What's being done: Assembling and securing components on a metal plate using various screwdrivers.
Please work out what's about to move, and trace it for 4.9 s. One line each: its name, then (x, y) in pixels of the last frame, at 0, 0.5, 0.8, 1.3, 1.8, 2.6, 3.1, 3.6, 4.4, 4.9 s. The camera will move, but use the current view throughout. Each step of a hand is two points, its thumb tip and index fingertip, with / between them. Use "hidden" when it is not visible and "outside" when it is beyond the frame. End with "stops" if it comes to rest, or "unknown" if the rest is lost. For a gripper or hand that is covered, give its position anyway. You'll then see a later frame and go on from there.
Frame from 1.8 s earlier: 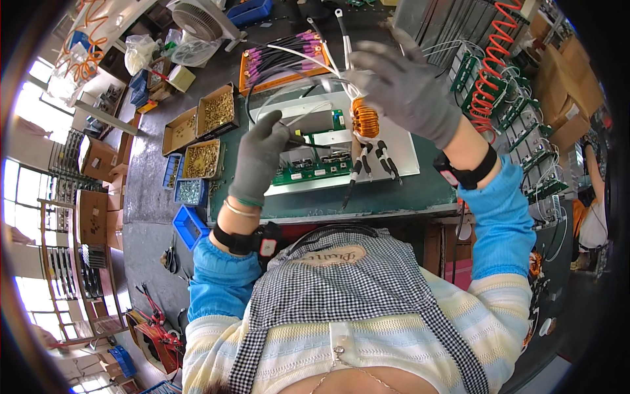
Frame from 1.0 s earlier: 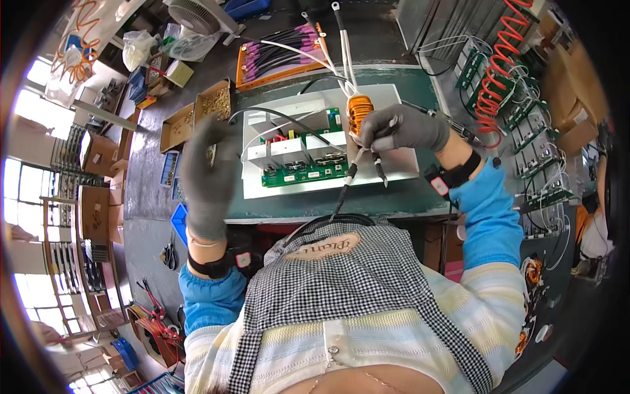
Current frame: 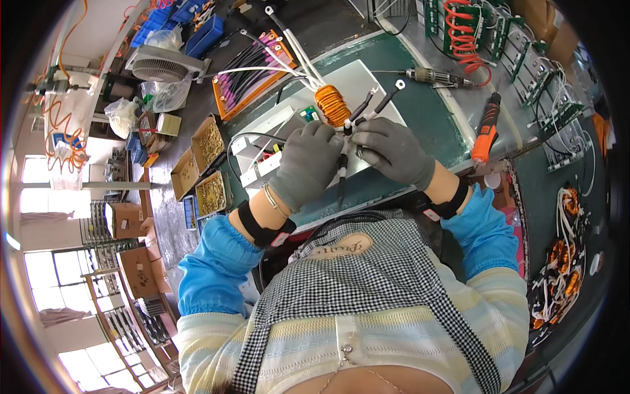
left hand: (331, 158)/(337, 139) (345, 129)/(336, 131) (308, 132)/(308, 112) (318, 122)/(317, 116) (308, 127)/(311, 118) (317, 127)/(302, 125) (299, 131)/(307, 125) (310, 130)/(303, 131) (300, 122)/(304, 110) (293, 162)/(286, 154)
right hand: (361, 158)/(356, 139) (346, 166)/(348, 158) (337, 152)/(343, 142) (338, 150)/(349, 143) (346, 153)/(355, 143) (344, 151)/(355, 149) (358, 138)/(333, 127) (343, 142)/(333, 140) (368, 166)/(363, 140) (351, 159)/(354, 134)

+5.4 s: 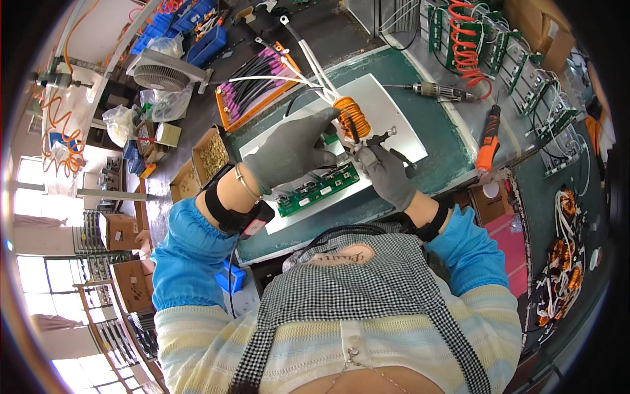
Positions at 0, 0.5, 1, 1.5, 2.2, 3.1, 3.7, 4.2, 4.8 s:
silver pneumatic screwdriver with red hose: (441, 92) (441, 92) (441, 92) (441, 92) (441, 92) (441, 92) (441, 92) (446, 94) (428, 65)
left hand: (328, 154)/(334, 117) (341, 121)/(342, 103) (330, 113)/(326, 109) (331, 129)/(318, 122) (319, 132)/(316, 131) (320, 137)/(321, 134) (259, 175)/(257, 162) (240, 208)/(237, 202) (218, 258)/(220, 258)
right hand: (358, 156)/(355, 150) (355, 156)/(355, 152) (352, 157)/(353, 150) (354, 152)/(358, 161) (355, 149)/(367, 152) (375, 180)/(379, 170) (468, 92)/(464, 91) (467, 100)/(471, 97) (456, 28)/(452, 12)

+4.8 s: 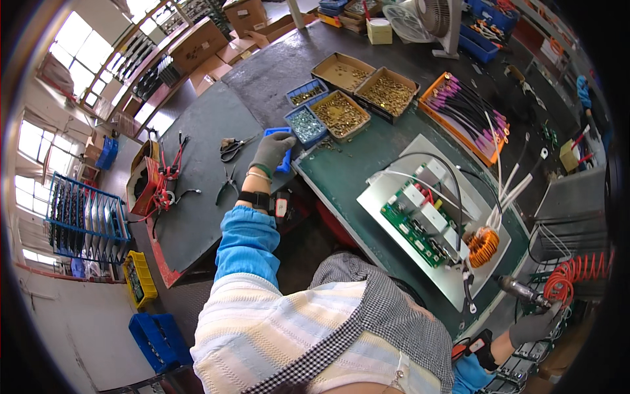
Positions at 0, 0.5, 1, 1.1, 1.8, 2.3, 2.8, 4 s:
silver pneumatic screwdriver with red hose: (527, 294) (524, 279) (520, 302) (520, 303) (523, 329) (539, 369) (536, 367) (539, 363)
small brass screw: hidden hidden hidden hidden hidden (346, 69) (361, 70) (493, 291)
left hand: (294, 140)/(292, 140) (337, 102)/(336, 92) (383, 85)/(382, 80) (377, 77)/(375, 71) (355, 91)/(354, 91) (346, 67)/(347, 66) (351, 72)/(363, 68) (484, 291)/(500, 280)
right hand: (553, 305)/(563, 299) (538, 283)/(546, 282) (509, 297)/(519, 300) (508, 298)/(517, 300) (516, 318)/(513, 317) unknown

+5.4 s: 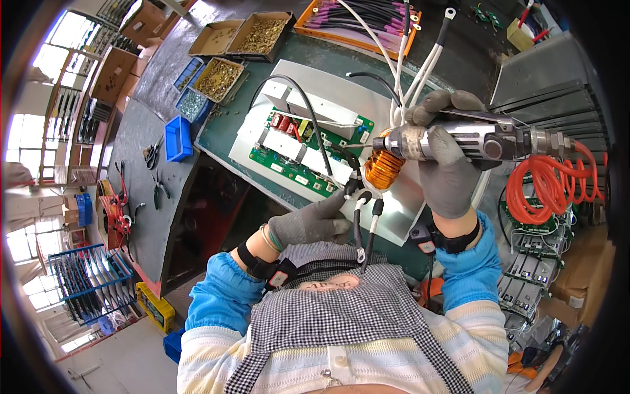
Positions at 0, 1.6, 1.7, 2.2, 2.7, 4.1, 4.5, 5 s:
silver pneumatic screwdriver with red hose: (460, 141) (342, 60) (343, 60) (326, 59) (312, 56) (510, 297) (525, 292) (532, 295)
small brass screw: hidden hidden hidden hidden hidden (351, 184) (381, 167) (399, 155)
left hand: (346, 223)/(357, 186) (347, 218)/(358, 200) (352, 222)/(362, 210) (354, 210)/(362, 202) (347, 202)/(359, 196) (340, 185)/(366, 163) (364, 166)/(380, 149) (386, 131)/(402, 145)
right hand: (437, 136)/(456, 95) (309, 110)/(298, 76) (308, 114)/(297, 79) (298, 104)/(292, 73) (297, 105)/(294, 71) (526, 298)/(563, 270) (543, 299)/(578, 269) (548, 300)/(576, 278)

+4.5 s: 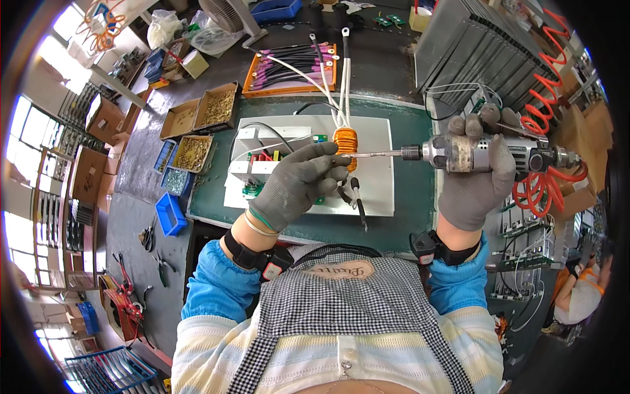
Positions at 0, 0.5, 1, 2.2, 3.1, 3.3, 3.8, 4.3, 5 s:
silver pneumatic screwdriver with red hose: (482, 155) (492, 155) (473, 151) (394, 95) (339, 101) (354, 112) (340, 106) (257, 88) (250, 105)
small brass screw: (340, 156) (347, 139) (341, 143) (298, 138) hidden hidden hidden hidden hidden
left hand: (326, 157)/(335, 146) (330, 124)/(348, 134) (327, 133)/(345, 140) (309, 206)/(313, 204) (331, 188)/(344, 200) (330, 186)/(342, 197) (333, 184)/(342, 200) (332, 187)/(340, 204) (328, 201)/(334, 219)
right hand: (498, 145)/(507, 108) (505, 144)/(516, 117) (488, 137)/(492, 111) (390, 79)/(389, 56) (320, 115)/(315, 81) (337, 121)/(342, 84) (310, 127)/(302, 94) (251, 119)/(240, 107) (245, 138)/(233, 126)

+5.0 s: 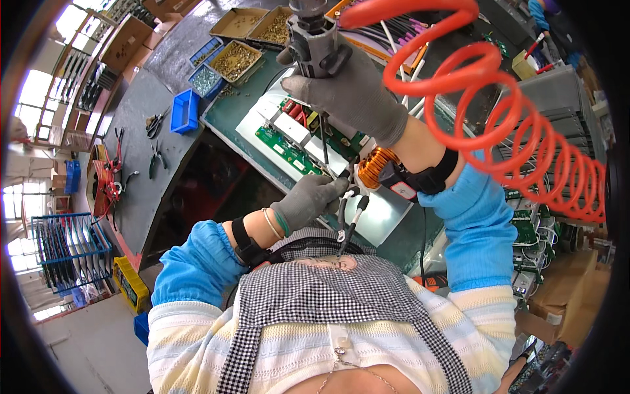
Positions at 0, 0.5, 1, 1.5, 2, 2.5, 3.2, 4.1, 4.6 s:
silver pneumatic screwdriver with red hose: (316, 49) (337, 54) (340, 54) (321, 49) (412, 90) (419, 91) (419, 97) (327, 54) (324, 48)
left hand: (343, 182)/(340, 201) (329, 208)/(338, 183) (333, 207)/(342, 181) (338, 209)/(343, 175) (340, 210)/(344, 170) (340, 210)/(348, 172) (336, 209)/(347, 169) (337, 205)/(347, 167) (339, 206)/(345, 176)
right hand: (291, 84)/(284, 63) (306, 84)/(303, 67) (305, 83)/(305, 64) (292, 81)/(289, 63) (364, 98)/(365, 68) (385, 96)/(389, 69) (380, 99)/(384, 60) (289, 69)/(307, 37) (310, 56)/(306, 39)

